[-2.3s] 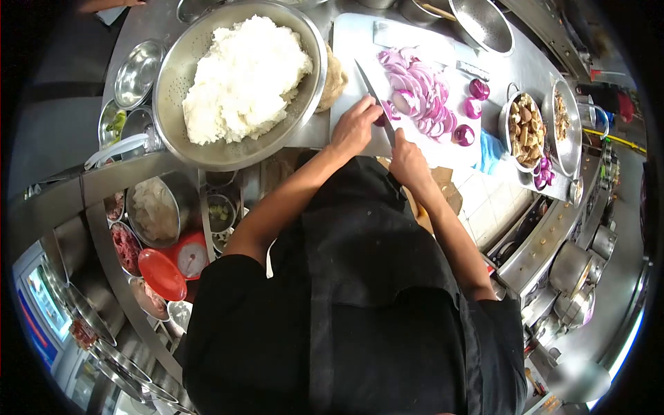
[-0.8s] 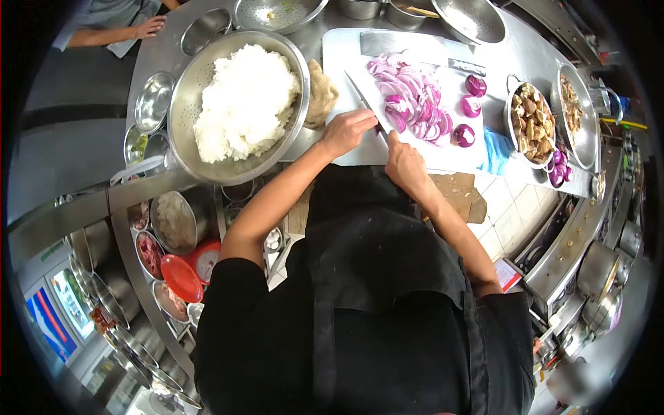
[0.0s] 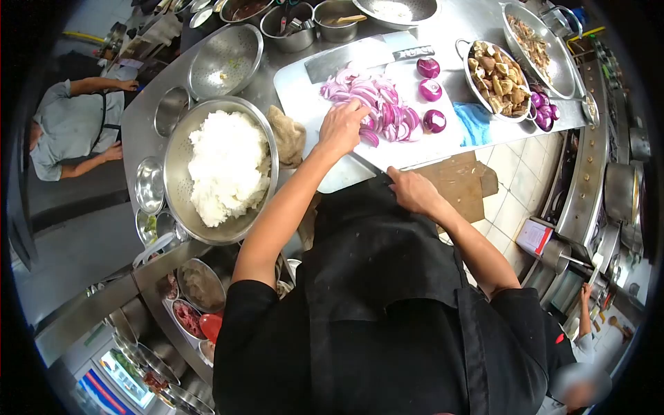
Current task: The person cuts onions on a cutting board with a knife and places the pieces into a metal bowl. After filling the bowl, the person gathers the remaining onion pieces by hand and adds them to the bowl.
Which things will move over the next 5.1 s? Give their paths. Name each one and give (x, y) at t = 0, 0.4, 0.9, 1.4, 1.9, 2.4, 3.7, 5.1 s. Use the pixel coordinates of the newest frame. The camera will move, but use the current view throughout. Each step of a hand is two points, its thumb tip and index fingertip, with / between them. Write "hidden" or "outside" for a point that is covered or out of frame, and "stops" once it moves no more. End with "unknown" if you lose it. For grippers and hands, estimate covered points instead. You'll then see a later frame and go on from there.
kitchen knife with orange handle: (373, 168) (374, 135) (348, 137) (338, 133) (334, 133) (331, 134) (365, 128) (371, 119)
red onion half: (351, 110) (339, 145) (342, 145) (338, 145) (337, 146) (336, 146) (352, 135) (346, 138)
left hand: (356, 126)/(367, 114) (329, 153)/(332, 137) (338, 148)/(338, 137) (338, 149)/(337, 140) (335, 148)/(335, 142) (335, 151)/(334, 145) (353, 145)/(353, 131) (350, 137)/(341, 133)
right hand: (392, 188)/(394, 178) (400, 162)/(401, 151) (390, 167)/(383, 154) (376, 159)/(370, 147) (374, 161)/(369, 150) (368, 165)/(363, 151) (391, 153)/(392, 139) (399, 149)/(395, 128)

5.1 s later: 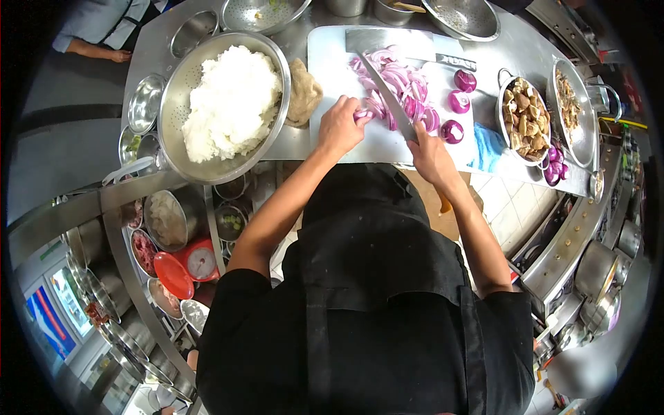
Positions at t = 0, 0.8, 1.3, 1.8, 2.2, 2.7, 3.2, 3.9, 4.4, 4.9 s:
kitchen knife with orange handle: (394, 106) (378, 121) (379, 119) (377, 119) (370, 123) (360, 116) (353, 109) (358, 114) (378, 109) (405, 96)
left hand: (366, 116)/(359, 109) (338, 112)/(349, 97) (337, 124)/(337, 116) (345, 129)/(351, 120) (349, 121)/(358, 114) (348, 123)/(356, 119) (349, 120)/(354, 118) (347, 121)/(355, 114) (321, 108)/(323, 92) (364, 117)/(363, 79)
right hand: (411, 144)/(415, 124) (397, 155)/(401, 140) (397, 154)/(400, 137) (397, 155)/(400, 137) (397, 157)/(397, 146) (392, 149)/(388, 137) (386, 140)/(382, 128) (389, 150)/(387, 139) (399, 147)/(402, 133) (422, 141)/(423, 120)

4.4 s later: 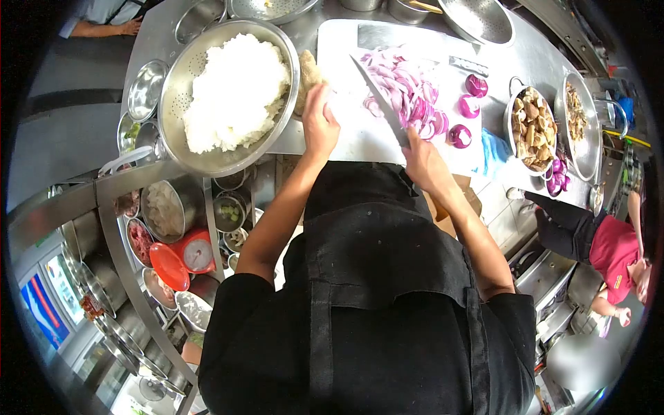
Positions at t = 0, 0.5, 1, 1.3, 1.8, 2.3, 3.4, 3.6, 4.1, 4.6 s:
kitchen knife with orange handle: (388, 109) (416, 98) (470, 167) (438, 179) (394, 121) (372, 124) (373, 110) (369, 109) (359, 103) (360, 100)
peeled red onion: (469, 106) (469, 106) (469, 106) (470, 109) (354, 112) (355, 108) (362, 119) stops
left hand: (329, 104)/(333, 87) (374, 116)/(376, 77) (405, 84)/(435, 71) (458, 120)/(477, 119) (360, 129)/(357, 109) (354, 115)/(355, 104) (362, 124)/(365, 112) (359, 126)/(364, 113) (355, 121)/(363, 111) (353, 123)/(362, 114)
right hand: (407, 149)/(411, 135) (430, 144)/(433, 123) (485, 211)/(489, 192) (460, 220)/(459, 201) (416, 157)/(415, 146) (400, 169)/(401, 157) (401, 157)/(399, 140) (397, 150)/(395, 137) (386, 138)/(385, 129) (385, 145)/(387, 134)

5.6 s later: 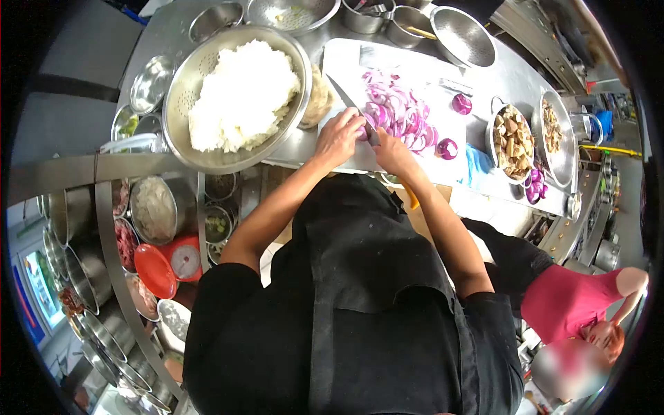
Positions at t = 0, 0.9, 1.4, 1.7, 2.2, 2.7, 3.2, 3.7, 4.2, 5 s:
kitchen knife with orange handle: (358, 116) (364, 118) (361, 119) (361, 117) (367, 149) (380, 132) (366, 133) (369, 122) (364, 124) (363, 123)
peeled red onion: (446, 148) (446, 148) (446, 148) (446, 148) (451, 147) (356, 129) stops
left hand: (361, 130)/(362, 124) (351, 130)/(361, 126) (353, 128)/(361, 124) (353, 129)/(362, 126) (445, 158)/(458, 154) (363, 142)/(362, 121) (354, 133)/(359, 123) (364, 133)/(361, 122) (355, 134)/(363, 125) (354, 134)/(360, 125)
right hand: (378, 146)/(381, 135) (387, 157)/(386, 141) (383, 155)/(383, 144) (382, 149)/(382, 141) (389, 190)/(389, 180) (395, 168)/(397, 156) (392, 175)/(391, 164) (387, 158)/(390, 148) (389, 166)/(387, 154) (391, 166)/(389, 156)

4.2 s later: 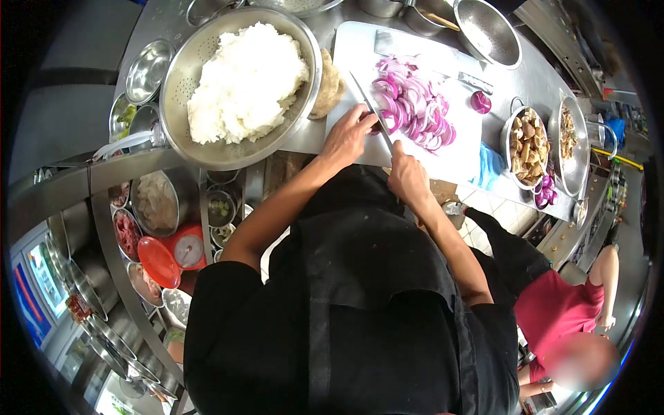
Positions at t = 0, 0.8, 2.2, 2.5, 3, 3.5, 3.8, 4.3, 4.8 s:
kitchen knife with orange handle: (377, 117) (376, 117) (387, 113) (380, 125) (376, 125) (371, 121) (371, 122) (397, 139) (418, 174)
left hand: (367, 128)/(376, 120) (365, 128)/(373, 120) (368, 124)/(368, 113) (364, 127)/(368, 120) (362, 125)/(371, 123) (359, 125)/(369, 121) (360, 125)/(368, 122) (388, 121)/(403, 114) (385, 124)/(405, 117)
right hand: (401, 164)/(400, 151) (403, 164)/(401, 153) (400, 149)/(406, 143) (401, 163)/(402, 153) (397, 170)/(398, 155) (390, 166)/(391, 152) (390, 165)/(389, 148) (408, 171)/(411, 162) (440, 209)/(441, 196)

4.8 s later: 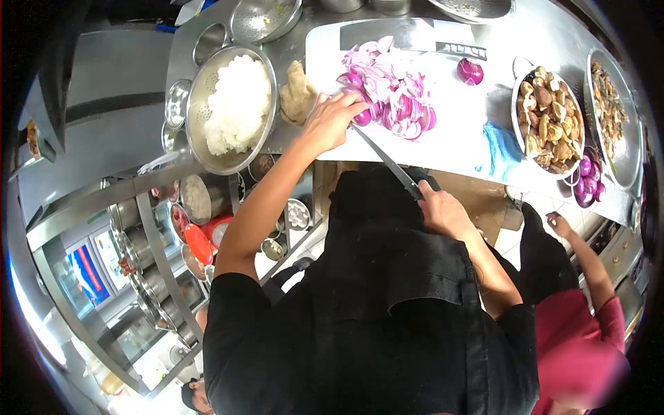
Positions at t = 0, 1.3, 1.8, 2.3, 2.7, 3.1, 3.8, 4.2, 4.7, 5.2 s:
kitchen knife with orange handle: (392, 166) (355, 118) (345, 113) (342, 108) (339, 110) (335, 113) (354, 113) (344, 119) (338, 117) (335, 115)
red onion half: (360, 114) (345, 123) stops
left hand: (345, 120)/(365, 108) (329, 131)/(331, 117) (332, 126)/(336, 115) (333, 125)/(335, 116) (331, 125)/(333, 116) (331, 124)/(332, 118) (332, 123)/(331, 116) (329, 123)/(328, 118) stops
right hand: (422, 204)/(425, 189) (367, 163)/(372, 152) (363, 159)/(367, 142) (361, 153)/(362, 136) (359, 153)/(359, 141) (358, 155)/(358, 143) (371, 143)/(377, 132) (368, 157)/(370, 147) (361, 157)/(362, 143) (353, 150)/(355, 139)

